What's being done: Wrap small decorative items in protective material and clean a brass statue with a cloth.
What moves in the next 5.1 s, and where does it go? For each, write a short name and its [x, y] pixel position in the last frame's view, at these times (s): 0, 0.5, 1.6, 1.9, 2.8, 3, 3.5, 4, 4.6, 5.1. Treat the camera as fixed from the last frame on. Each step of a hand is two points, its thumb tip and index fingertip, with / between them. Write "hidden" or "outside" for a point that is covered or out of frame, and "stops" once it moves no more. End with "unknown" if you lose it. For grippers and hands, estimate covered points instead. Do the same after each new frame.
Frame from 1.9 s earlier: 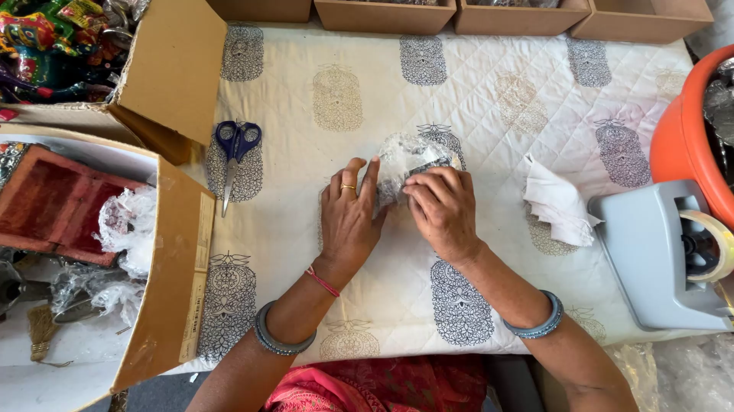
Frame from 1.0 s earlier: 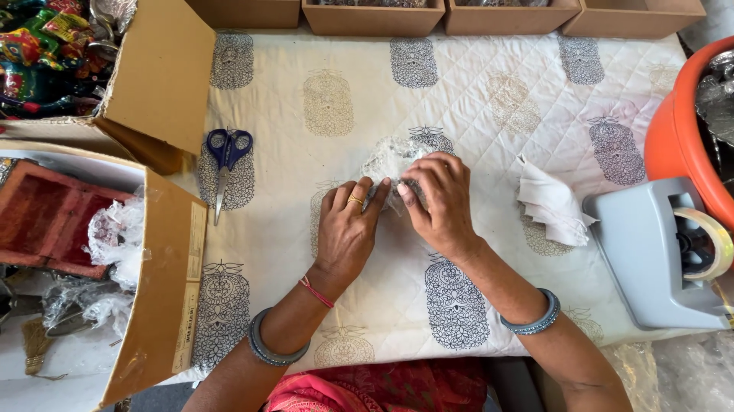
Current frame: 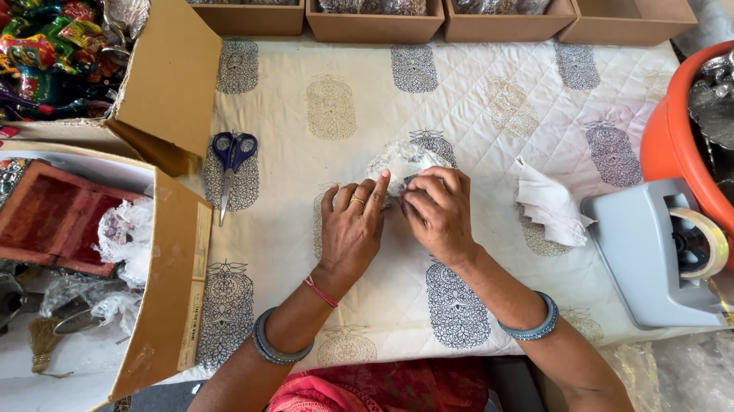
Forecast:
small metal figurine in clear plastic wrap: [404, 174] [409, 172] [406, 175] [410, 174] [413, 179] [419, 176] [412, 175] [413, 174] [404, 176] [399, 175]
left hand: [379, 212]/[384, 171] [385, 215]/[389, 183] [389, 213]/[391, 202] [388, 210]/[393, 202] [382, 216]/[399, 200] [385, 206]/[402, 193] [383, 204]/[396, 193] [377, 208]/[397, 193] [377, 206]/[384, 193] [382, 213]/[394, 198]
right hand: [403, 200]/[406, 198] [403, 210]/[407, 205] [406, 209]/[401, 194] [408, 210]/[404, 197] outside outside [714, 303]/[708, 294] outside [705, 351]/[698, 356] [408, 191]/[416, 200]

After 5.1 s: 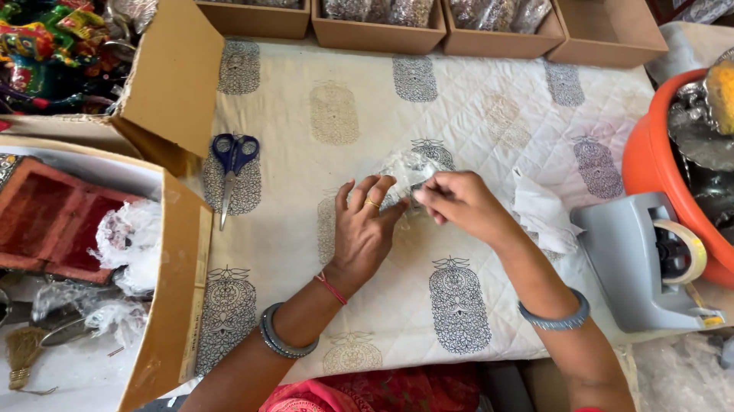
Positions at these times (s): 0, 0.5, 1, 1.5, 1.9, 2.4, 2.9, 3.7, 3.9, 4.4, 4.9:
left hand: [393, 216]/[405, 202] [392, 216]/[404, 206] [392, 218]/[405, 200] [391, 215]/[407, 202] [391, 214]/[404, 206] [396, 212]/[397, 186] [368, 184]/[363, 168] [362, 212]/[365, 193] [359, 203]/[362, 193] [378, 217]/[376, 203] [373, 214]/[379, 200]
right hand: [419, 195]/[424, 204] [404, 190]/[414, 195] [408, 196]/[408, 198] [417, 194]/[435, 189] [483, 182]/[489, 183] [435, 196]/[443, 185] [431, 194]/[446, 165] [404, 221]/[401, 210] [403, 225]/[400, 215] [433, 186]/[445, 173] [450, 170]/[463, 157]

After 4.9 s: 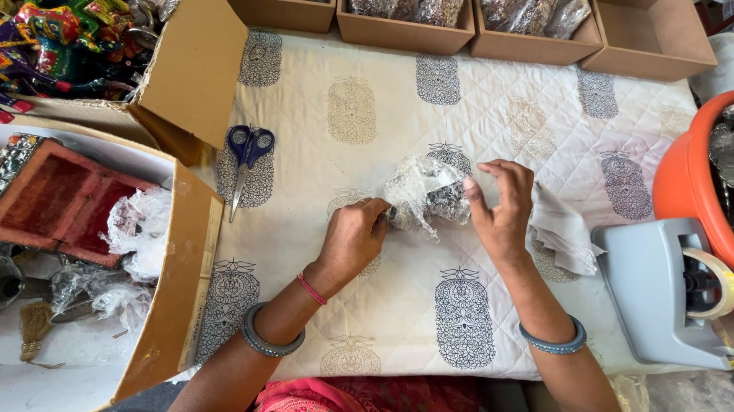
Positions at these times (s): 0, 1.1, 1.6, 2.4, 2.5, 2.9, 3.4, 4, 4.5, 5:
small metal figurine in clear plastic wrap: [427, 193] [432, 193] [441, 189] [460, 219] [451, 225] [450, 226] [447, 224] [445, 225] [445, 221] [438, 220]
left hand: [381, 220]/[388, 207] [387, 209]/[391, 204] [383, 202]/[380, 188] [461, 241]/[460, 194] [453, 257]/[451, 204] [456, 258]/[445, 205] [455, 251]/[454, 214] [451, 250]/[445, 205] [446, 246]/[449, 213] [446, 244]/[444, 206]
right hand: [463, 181]/[479, 169] [407, 249]/[406, 217] [416, 229]/[413, 213] [478, 212]/[475, 205] [468, 218]/[465, 205] [460, 221]/[457, 199] [468, 225]/[457, 222] [457, 225]/[456, 222] [456, 218]/[455, 201] [456, 218]/[455, 211]

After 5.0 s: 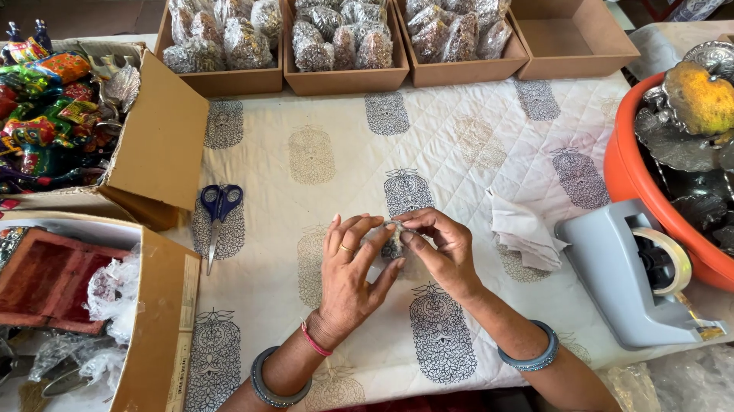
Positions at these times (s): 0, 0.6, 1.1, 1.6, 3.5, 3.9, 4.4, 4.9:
small metal figurine in clear plastic wrap: [390, 240] [389, 244] [390, 247] [390, 240] [374, 247] [369, 243] [361, 238] [366, 237]
left hand: [401, 262]/[390, 227] [393, 259]/[391, 230] [391, 259]/[392, 232] [380, 252]/[389, 227] [389, 262]/[385, 233] stops
right hand: [408, 235]/[406, 229] [405, 238]/[400, 226] [489, 259]/[490, 245] [699, 304]/[698, 293] [642, 322]/[639, 317] [399, 226]/[401, 231] [392, 223]/[397, 231] [386, 226]/[394, 235]

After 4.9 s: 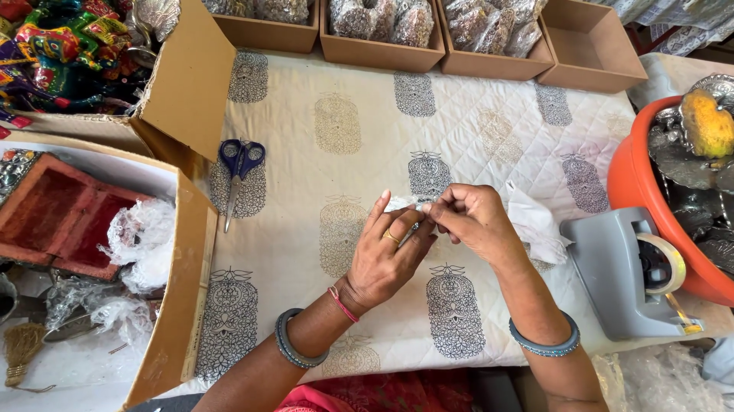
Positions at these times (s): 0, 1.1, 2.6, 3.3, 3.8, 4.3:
small metal figurine in clear plastic wrap: [409, 214] [428, 221] [446, 216] [442, 217] stops
left hand: [430, 239]/[434, 218] [423, 241]/[429, 207] [408, 230]/[417, 211] [422, 249]/[436, 227] [426, 246]/[433, 212] [420, 247]/[431, 228]
right hand: [429, 206]/[434, 216] [432, 221]/[444, 222] [446, 245]/[461, 186] [461, 229]/[461, 221] [452, 245]/[454, 236] [449, 255]/[450, 250]

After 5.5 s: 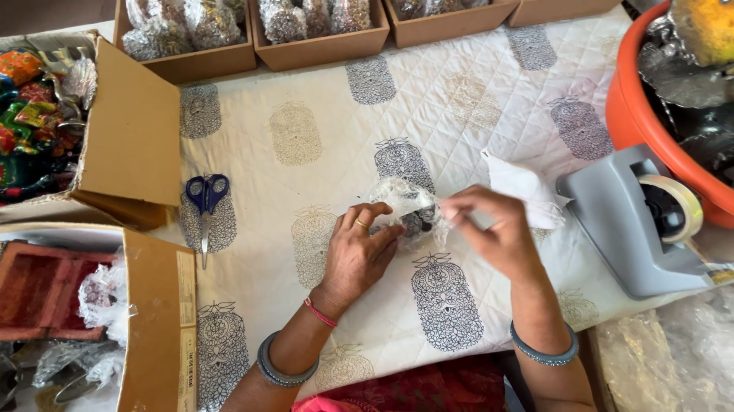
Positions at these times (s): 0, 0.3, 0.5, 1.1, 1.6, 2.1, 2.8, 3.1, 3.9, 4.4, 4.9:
small metal figurine in clear plastic wrap: [406, 209] [413, 214] [419, 215] [409, 211] [410, 209] [361, 217] [364, 218] [375, 217] stops
left hand: [398, 246]/[402, 232] [399, 244]/[386, 208] [404, 244]/[380, 204] [402, 243]/[382, 207] [401, 240]/[385, 204] [351, 211]/[325, 182] [348, 212]/[353, 201] [361, 226]/[368, 217] [367, 223]/[356, 213] [366, 224]/[351, 193] [361, 222]/[345, 195]
right hand: [441, 221]/[438, 216] [477, 227]/[476, 202] [458, 247]/[467, 217] [432, 238]/[434, 231] [432, 227]/[437, 224] [384, 214]/[381, 205] [378, 225]/[379, 209] [391, 222]/[394, 192] [383, 226]/[376, 185] [384, 228]/[380, 176] [437, 201]/[436, 176]

